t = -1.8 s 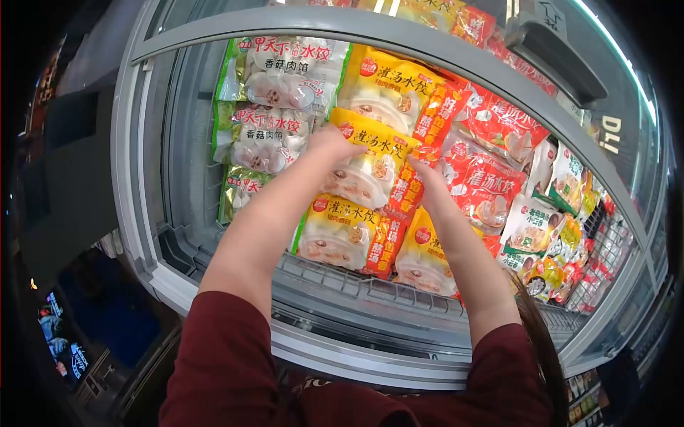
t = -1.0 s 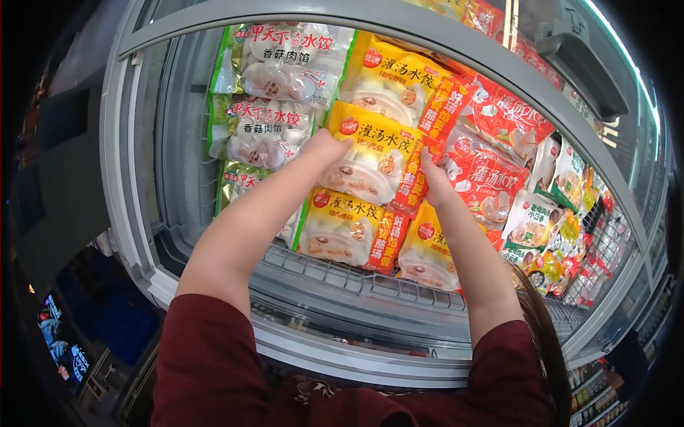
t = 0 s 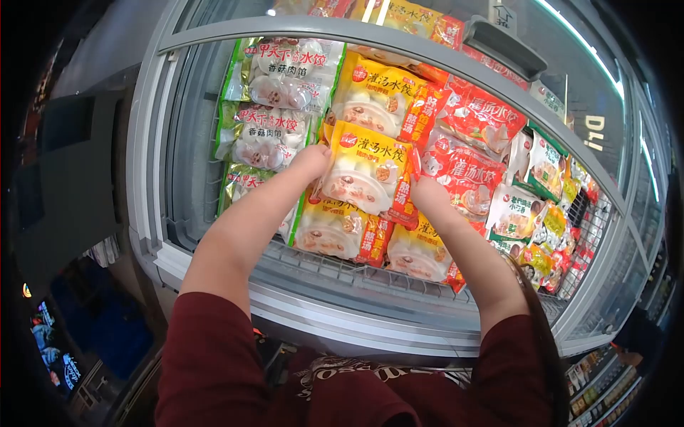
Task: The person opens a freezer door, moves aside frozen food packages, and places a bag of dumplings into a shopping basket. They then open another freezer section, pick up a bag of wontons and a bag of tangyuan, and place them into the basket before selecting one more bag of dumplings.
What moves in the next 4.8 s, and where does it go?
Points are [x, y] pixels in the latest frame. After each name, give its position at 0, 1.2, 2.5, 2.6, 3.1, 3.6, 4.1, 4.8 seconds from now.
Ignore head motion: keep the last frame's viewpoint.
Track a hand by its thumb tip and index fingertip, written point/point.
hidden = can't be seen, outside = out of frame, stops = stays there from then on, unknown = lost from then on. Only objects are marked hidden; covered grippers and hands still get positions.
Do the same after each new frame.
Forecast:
yellow bag of soup dumplings: [370, 173] [268, 287] [243, 250] [246, 249] [348, 290] [374, 252] [333, 241] [219, 382]
yellow bag of soup dumplings: hidden hidden [370, 182] [381, 196] [563, 288] [487, 384] [484, 259] [224, 413]
left hand: [333, 152]/[326, 155] [171, 380]/[169, 331] [212, 262]/[203, 234] [211, 267]/[203, 236] [187, 370]/[219, 290] [218, 301]/[263, 235] [226, 288]/[181, 226] [193, 411]/[186, 391]
right hand: [411, 178]/[418, 180] [435, 329]/[360, 292] [403, 171]/[399, 163] [405, 189]/[402, 172] [570, 310]/[538, 242] [554, 295]/[526, 229] [467, 243]/[459, 196] [204, 400]/[205, 383]

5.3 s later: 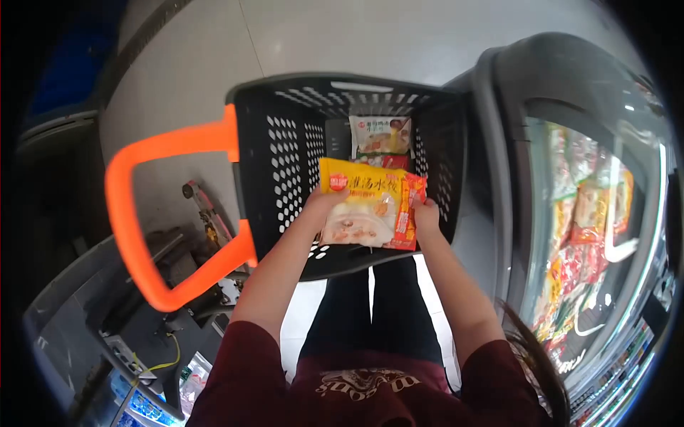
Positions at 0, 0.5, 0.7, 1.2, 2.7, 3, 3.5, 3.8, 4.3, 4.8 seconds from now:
yellow bag of soup dumplings: [369, 205] [379, 145] [374, 135] [374, 228] stops
yellow bag of soup dumplings: [418, 192] [412, 134] [406, 119] hidden hidden hidden hidden hidden hidden hidden
black shopping basket with orange handle: [347, 176] [347, 176] [347, 176] [347, 176] [395, 219] [425, 243] [422, 269] [411, 306] [331, 306] [299, 314]
sliding glass freezer lid: hidden hidden hidden hidden [643, 173] [633, 202] [629, 203] [613, 230] [569, 189] [569, 189]
left hand: [348, 193]/[346, 181] [365, 137]/[363, 133] [361, 126]/[358, 123] [361, 160]/[342, 150] [213, 337]/[212, 343] [234, 366]/[228, 364] [262, 391]/[252, 387] [278, 408]/[267, 402] [225, 339]/[219, 334] [224, 299]/[223, 289]
right hand: [414, 195]/[412, 198] [412, 136]/[411, 139] [408, 122]/[407, 124] [407, 162]/[418, 153] [648, 215]/[651, 218] [643, 246]/[646, 245] [638, 254]/[646, 250] [617, 284]/[634, 275] [253, 385]/[251, 359] [208, 317]/[220, 310]

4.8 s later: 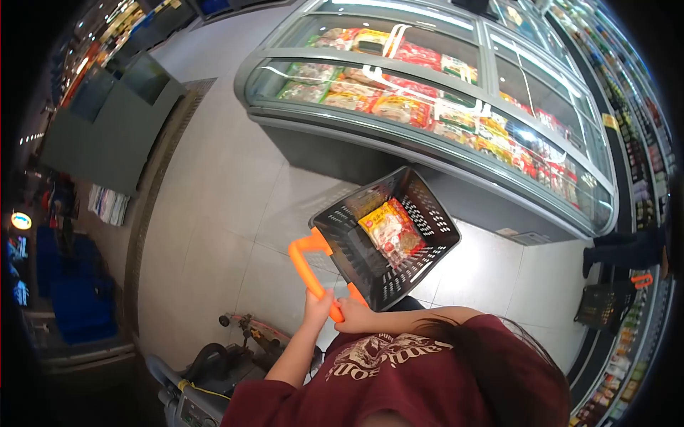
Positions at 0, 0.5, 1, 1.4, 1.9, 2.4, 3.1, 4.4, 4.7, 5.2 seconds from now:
black shopping basket with orange handle: [385, 237] [406, 248] [428, 261] [439, 268] [445, 257] [461, 248] [455, 253] [465, 259] stops
sliding glass freezer lid: [547, 128] [547, 128] [547, 128] [547, 128] [547, 128] [547, 128] [547, 128] [559, 97] [557, 83] [564, 79]
left hand: [330, 290]/[323, 286] [346, 304]/[339, 291] [377, 317]/[368, 308] [389, 316]/[380, 314] [410, 318]/[404, 318] [462, 327]/[460, 328] [459, 329]/[447, 333] [573, 113]/[574, 102] [570, 99]/[569, 88] [565, 87]/[563, 75]
right hand: [336, 324]/[339, 307] [359, 343]/[363, 329] [385, 361]/[393, 346] [405, 363]/[405, 351] [425, 368]/[420, 349] [509, 343]/[495, 342] [591, 205]/[588, 200] [580, 121]/[582, 112] [574, 108]/[578, 98] [568, 97]/[572, 86]

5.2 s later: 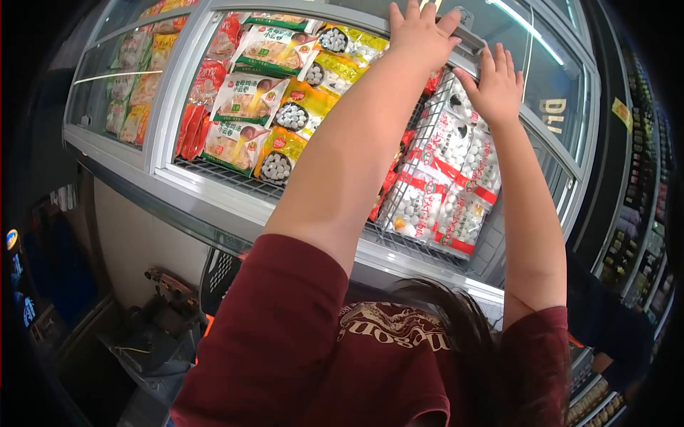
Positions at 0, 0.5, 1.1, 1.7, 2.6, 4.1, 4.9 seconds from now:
sliding glass freezer lid: [460, 21] [471, 19] [400, 29] stops
red bag of tangyuan: [301, 227] [301, 227] [301, 227] [321, 223] [305, 239] [397, 225] [389, 116]
left hand: [453, 43]/[455, 10] [228, 342]/[219, 335] [270, 285]/[271, 284] [298, 249]/[298, 256] [279, 257]/[286, 256] [363, 262]/[381, 243] [379, 81]/[375, 79]
right hand: [455, 70]/[486, 43] [455, 59]/[483, 34] [228, 274]/[226, 269] [305, 218]/[309, 210] [284, 240]/[285, 237] [483, 249]/[464, 233] [419, 94]/[420, 97]

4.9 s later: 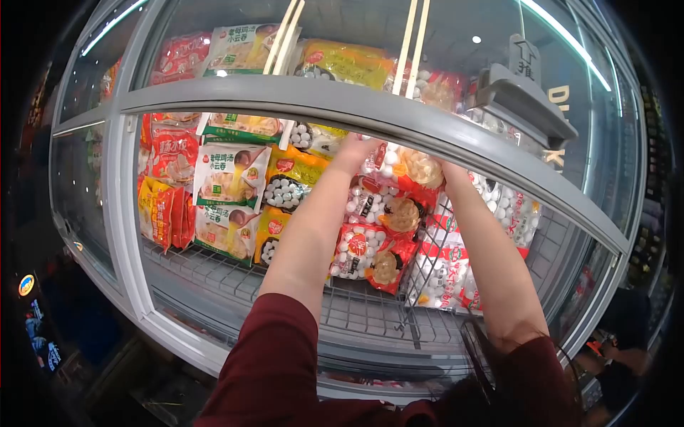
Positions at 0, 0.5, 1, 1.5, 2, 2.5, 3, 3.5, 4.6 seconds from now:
yellow bag of soup dumplings: [285, 292] [285, 292] [285, 292] [285, 292] [285, 292] [285, 292] [288, 288] [292, 294] [317, 298]
red bag of tangyuan: [400, 168] [404, 165] [398, 166] [407, 154] stops
white and green bag of wontons: hidden hidden hidden hidden hidden hidden hidden [275, 281] [296, 266]
left hand: [383, 135]/[378, 128] [380, 145]/[368, 143] [397, 168]/[398, 146] [384, 203]/[379, 187] outside [304, 373]/[306, 371] [290, 304]/[290, 304] [292, 304]/[290, 300] [296, 290]/[294, 292]
right hand: [438, 145]/[438, 145] [432, 150]/[441, 150] [397, 175]/[414, 153] [400, 219]/[401, 196] outside [321, 372]/[323, 362] [298, 272]/[301, 260] [289, 283]/[291, 279] [301, 260]/[305, 247]

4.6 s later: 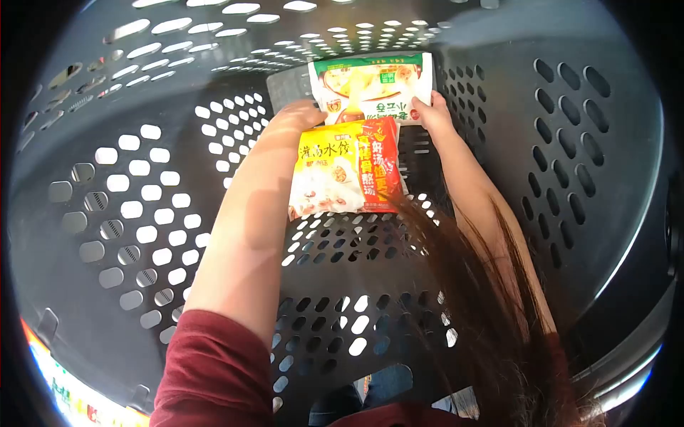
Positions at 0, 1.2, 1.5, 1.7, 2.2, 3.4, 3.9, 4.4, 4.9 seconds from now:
yellow bag of soup dumplings: [340, 169] [355, 174] [345, 162] [345, 162] [345, 162] [345, 162] [345, 162] [345, 162] hidden
white and green bag of wontons: hidden hidden [325, 104] [284, 115] hidden hidden hidden hidden hidden
white and green bag of wontons: [372, 89] [369, 80] [370, 67] [394, 72] hidden hidden hidden hidden hidden
left hand: [328, 118]/[310, 115] [318, 150]/[320, 150] [288, 136]/[293, 128] [224, 155]/[241, 131] unknown
right hand: [407, 97]/[425, 91] [407, 77]/[410, 70] [417, 88]/[415, 78] [467, 117]/[467, 103] unknown

